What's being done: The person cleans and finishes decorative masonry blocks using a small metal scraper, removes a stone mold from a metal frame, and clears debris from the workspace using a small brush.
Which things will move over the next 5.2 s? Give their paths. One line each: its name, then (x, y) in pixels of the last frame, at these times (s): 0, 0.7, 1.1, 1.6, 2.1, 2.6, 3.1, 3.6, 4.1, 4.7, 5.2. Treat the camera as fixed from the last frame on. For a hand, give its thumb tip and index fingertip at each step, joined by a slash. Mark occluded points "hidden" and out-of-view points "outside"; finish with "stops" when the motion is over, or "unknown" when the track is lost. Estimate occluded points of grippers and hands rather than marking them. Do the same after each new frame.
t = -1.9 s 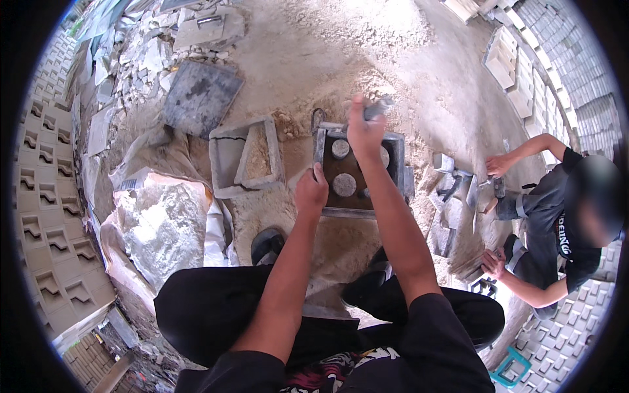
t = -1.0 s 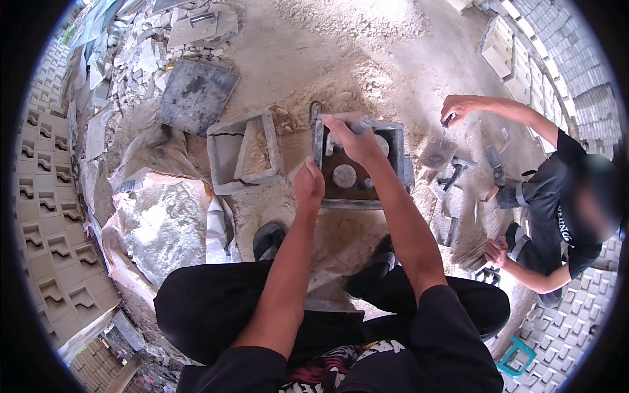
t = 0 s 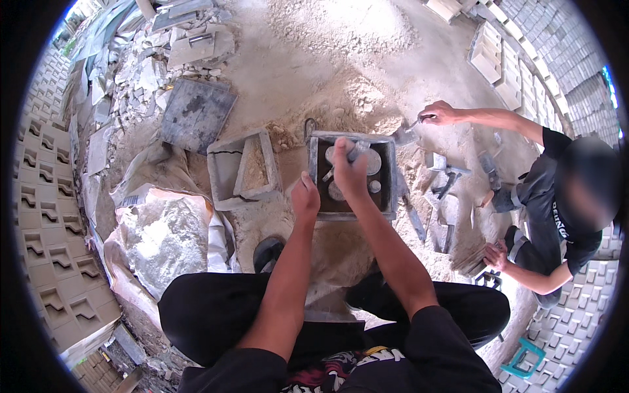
metal tamping hammer: (349, 158) (364, 159) (360, 162) (382, 166) (389, 171) (403, 175) (403, 175) (401, 179) (404, 181) (416, 186) (410, 183)
left hand: (305, 173)/(310, 184) (306, 172)/(311, 182) (307, 172)/(310, 180) (331, 158)/(320, 149) (332, 144)/(328, 146) (338, 145)/(328, 139) (343, 155)/(329, 140) (336, 167)/(322, 150) (344, 181)/(338, 165) (343, 177)/(336, 164) (353, 193)/(357, 176)
right hand: (340, 140)/(336, 156) (363, 126)/(357, 147) (354, 144)/(348, 158) (376, 139)/(370, 154) (394, 145)/(384, 149) (407, 138)/(391, 155) (408, 145)/(395, 165) (413, 149)/(398, 164) (409, 155)/(399, 174) (425, 155)/(410, 167) (419, 150)/(403, 169)

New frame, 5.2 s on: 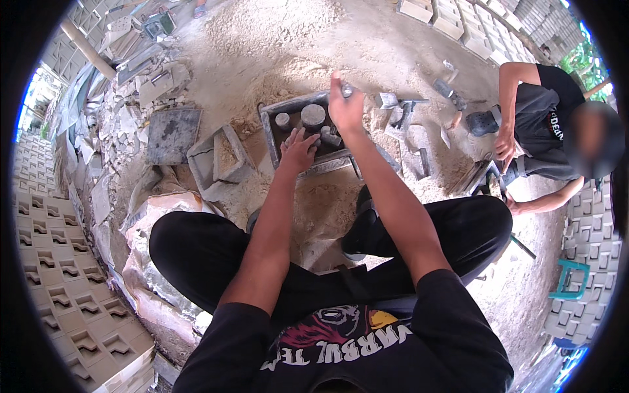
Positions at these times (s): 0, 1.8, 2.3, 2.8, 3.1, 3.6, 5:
metal tamping hammer: (342, 108) (332, 92) (345, 90) (348, 105) (346, 101) (349, 105) (352, 114)
left hand: (316, 149)/(315, 134) (333, 139)/(304, 123) (333, 140)/(321, 128) (332, 141)/(322, 130) stops
right hand: (334, 78)/(333, 100) (324, 62)/(330, 81) (345, 52)/(342, 76) (350, 71)/(344, 92) (348, 66)/(343, 91) (349, 70)/(344, 96) (344, 86)/(349, 107)

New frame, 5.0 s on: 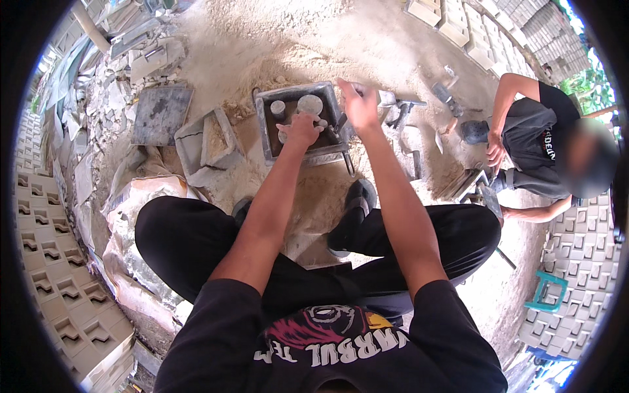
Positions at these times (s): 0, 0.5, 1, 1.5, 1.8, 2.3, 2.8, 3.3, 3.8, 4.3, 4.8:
metal tamping hammer: (349, 110) (344, 115) (348, 114) (356, 100) (345, 95) (342, 77) (325, 59) (348, 67) (353, 85) (347, 109) (345, 117)
left hand: (321, 129)/(318, 122) (318, 126)/(315, 120) (319, 127)/(316, 121) (317, 126)/(316, 120) (312, 128)/(312, 120) (319, 135)/(314, 123) (322, 139)/(314, 122) (318, 143)/(315, 121) (312, 138)/(309, 121) (307, 133)/(306, 128) (292, 129)/(290, 119)
right hand: (345, 80)/(347, 102) (331, 88)/(339, 109) (339, 90)/(348, 113) (348, 65)/(346, 90) (343, 57)/(343, 82) (343, 38)/(340, 61) (320, 27)/(319, 47) (351, 35)/(348, 57) (361, 49)/(354, 73) (349, 70)/(345, 89) (353, 78)/(340, 97)

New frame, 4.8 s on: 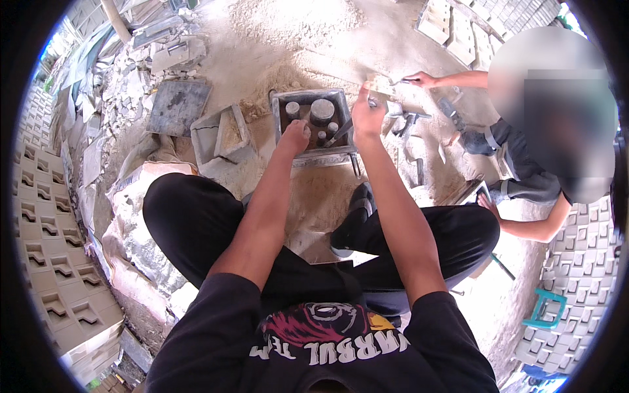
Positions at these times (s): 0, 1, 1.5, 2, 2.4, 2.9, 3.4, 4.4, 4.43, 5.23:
metal tamping hammer: (355, 119) (330, 105) (324, 98) (315, 89) (317, 89) (324, 98) (312, 95) (314, 112) (310, 112) (288, 103)
left hand: (304, 131)/(302, 122) (306, 133)/(300, 121) (307, 116)/(302, 100) (336, 80)/(324, 94) (327, 83)/(323, 102) (340, 92)/(331, 109) (325, 86)/(322, 100) (328, 99)/(320, 121) (326, 102)/(317, 123) (303, 70)/(299, 83)
right hand: (364, 84)/(351, 102) (327, 75)/(329, 89) (313, 61)/(325, 77) (390, 101)/(394, 96) (420, 115)/(426, 114) (417, 115)/(422, 114) (416, 114)/(421, 113) (420, 114)/(426, 113) (418, 114)/(425, 113) (412, 120)/(420, 117)

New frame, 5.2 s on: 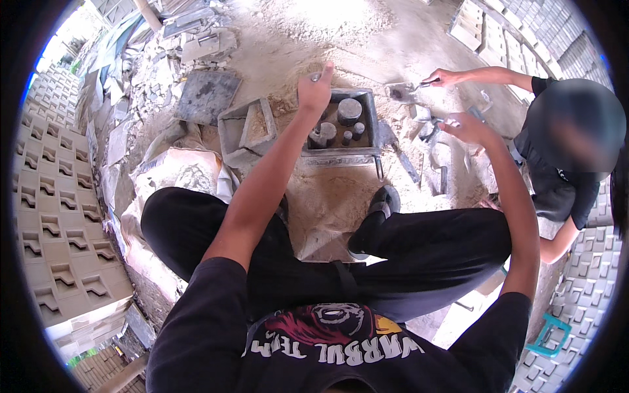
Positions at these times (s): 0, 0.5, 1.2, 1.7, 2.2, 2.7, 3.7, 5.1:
metal tamping hammer: (316, 100) (308, 107) (298, 100) (299, 106) (303, 110) (306, 109) (316, 113) (334, 113)
left hand: (331, 68)/(327, 81) (328, 86)/(319, 100) (311, 77)/(310, 89) (310, 82)/(307, 96) (314, 86)/(313, 102) (316, 88)/(313, 106) (329, 99)/(332, 100) (293, 126)/(301, 141)
right hand: (439, 126)/(448, 124) (448, 123)/(454, 123) (425, 123)/(430, 120) (379, 133)/(387, 127) (384, 137)/(392, 133) (390, 140)/(397, 132) (361, 124)/(367, 108) (318, 100)/(331, 119)

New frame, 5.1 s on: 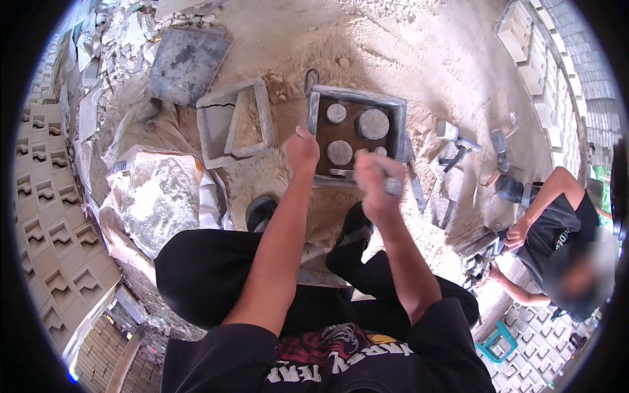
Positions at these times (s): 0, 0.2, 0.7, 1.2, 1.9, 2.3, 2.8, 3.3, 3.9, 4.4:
metal tamping hammer: (369, 179) (358, 178) (372, 183) (386, 181) (385, 121) (377, 95) (399, 103) (391, 100) (349, 97) (360, 121)
right hand: (352, 152)/(362, 181) (338, 154)/(352, 182) (369, 160)/(367, 186) (403, 160)/(387, 179) (402, 98)/(388, 111) (380, 73)/(392, 73) (413, 89)/(420, 89) (412, 81)/(413, 77) (332, 73)/(342, 104) (348, 115)/(360, 127)

